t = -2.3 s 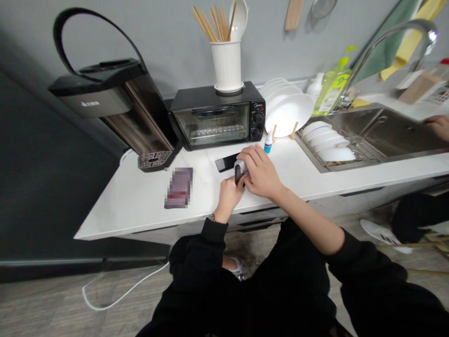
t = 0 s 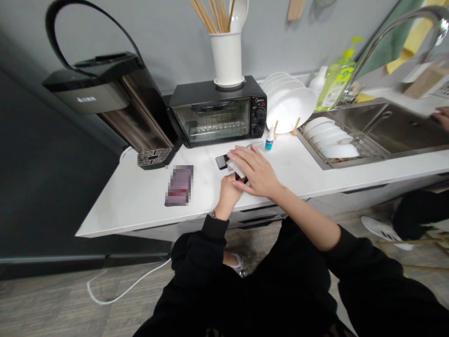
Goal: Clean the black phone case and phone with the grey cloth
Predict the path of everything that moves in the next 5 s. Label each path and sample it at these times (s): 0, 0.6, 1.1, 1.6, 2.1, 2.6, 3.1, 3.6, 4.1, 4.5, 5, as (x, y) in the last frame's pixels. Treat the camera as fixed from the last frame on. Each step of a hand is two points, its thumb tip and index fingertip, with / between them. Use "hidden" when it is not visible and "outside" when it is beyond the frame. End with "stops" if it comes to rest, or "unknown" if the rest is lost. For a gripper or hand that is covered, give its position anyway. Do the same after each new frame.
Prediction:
black phone case: (240, 172) (240, 171) (240, 178) (252, 171) (249, 173) (250, 173) (253, 169) stops
grey cloth: (236, 168) (243, 159) (246, 154) (268, 159) (266, 160) (261, 164) (254, 166) (251, 167) (248, 168) (264, 161) (272, 156)
right hand: (230, 187)/(225, 157) (235, 177)/(231, 149) (235, 179)/(224, 162) (269, 158)/(263, 159) (249, 173)/(248, 160) (253, 182)/(243, 162) (251, 185)/(238, 166) (248, 188)/(234, 169) (241, 196)/(226, 175) (253, 185)/(242, 162) (259, 179)/(251, 157)

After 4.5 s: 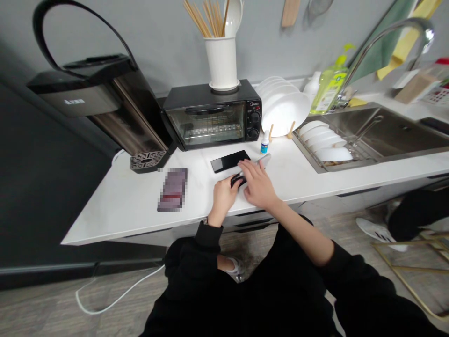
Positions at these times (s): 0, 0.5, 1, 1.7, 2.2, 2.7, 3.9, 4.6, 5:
grey cloth: (259, 164) (267, 159) (268, 158) (263, 159) (256, 165) (241, 174) (251, 174) (247, 178) (257, 171)
right hand: (248, 188)/(237, 165) (254, 182)/(246, 160) (259, 178)/(250, 157) (249, 167)/(252, 156) (242, 177)/(243, 159) (245, 161)/(239, 145) (244, 174)/(243, 172) (249, 178)/(245, 163) (265, 163)/(259, 159)

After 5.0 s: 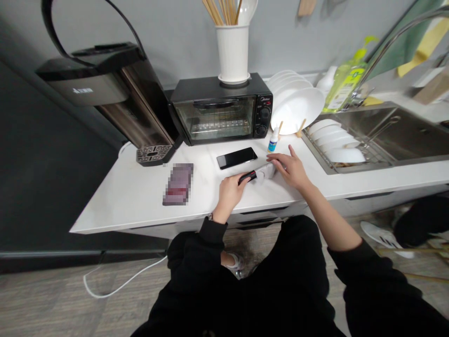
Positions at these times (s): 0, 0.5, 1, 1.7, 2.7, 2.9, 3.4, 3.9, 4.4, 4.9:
grey cloth: (265, 169) (253, 176) (242, 182) (245, 177) (265, 168) (268, 172) (248, 182) (252, 176) (250, 177) (256, 168)
left hand: (248, 178)/(250, 173) (243, 180)/(246, 178) (242, 181)/(242, 184) (245, 183)/(243, 186) (250, 179)/(252, 174) (247, 180)/(250, 177) (245, 183)/(247, 178) (245, 181)/(247, 178) (245, 180)/(249, 177) (245, 179)/(246, 180)
right hand: (273, 161)/(267, 158) (259, 168)/(256, 170) (238, 180)/(235, 174) (246, 176)/(245, 167) (270, 176)/(272, 153) (262, 184)/(263, 160) (243, 200)/(242, 172) (254, 182)/(252, 161) (247, 183)/(246, 163) (248, 166)/(244, 167)

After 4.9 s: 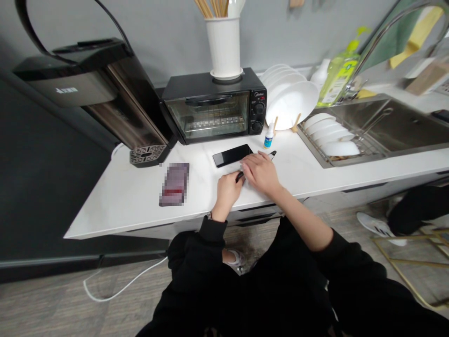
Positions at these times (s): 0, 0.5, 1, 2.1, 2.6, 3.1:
black phone case: (255, 167) (251, 168) (251, 168) (239, 167) (251, 169) (244, 171)
grey cloth: (253, 165) (254, 162) (255, 161) (280, 165) (272, 148) (239, 167)
left hand: (242, 176)/(243, 177) (243, 175)/(244, 175) (242, 176)/(244, 174) (238, 165)/(235, 161) (246, 173)/(251, 163) (245, 171)/(247, 175)
right hand: (244, 163)/(240, 165) (246, 159)/(242, 162) (253, 155)/(248, 160) (289, 150)/(277, 158) (290, 148)/(270, 140) (242, 159)/(242, 165)

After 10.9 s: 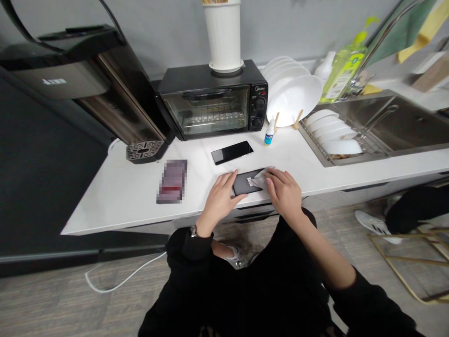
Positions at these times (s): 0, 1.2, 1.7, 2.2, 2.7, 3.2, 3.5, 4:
grey cloth: (260, 178) (244, 178) (265, 174) (242, 182) (244, 179) (257, 168) (244, 181) (252, 170)
left hand: (245, 194)/(240, 169) (236, 190)/(237, 169) (246, 194)/(238, 168) (238, 191)/(236, 167) (239, 189)/(236, 166) (245, 191)/(237, 164) stops
right hand: (266, 180)/(261, 171) (230, 203)/(233, 181) (261, 189)/(261, 172) (236, 207)/(233, 189) (228, 209)/(231, 184) (245, 188)/(253, 169) (239, 207)/(234, 188) (235, 196)/(241, 173)

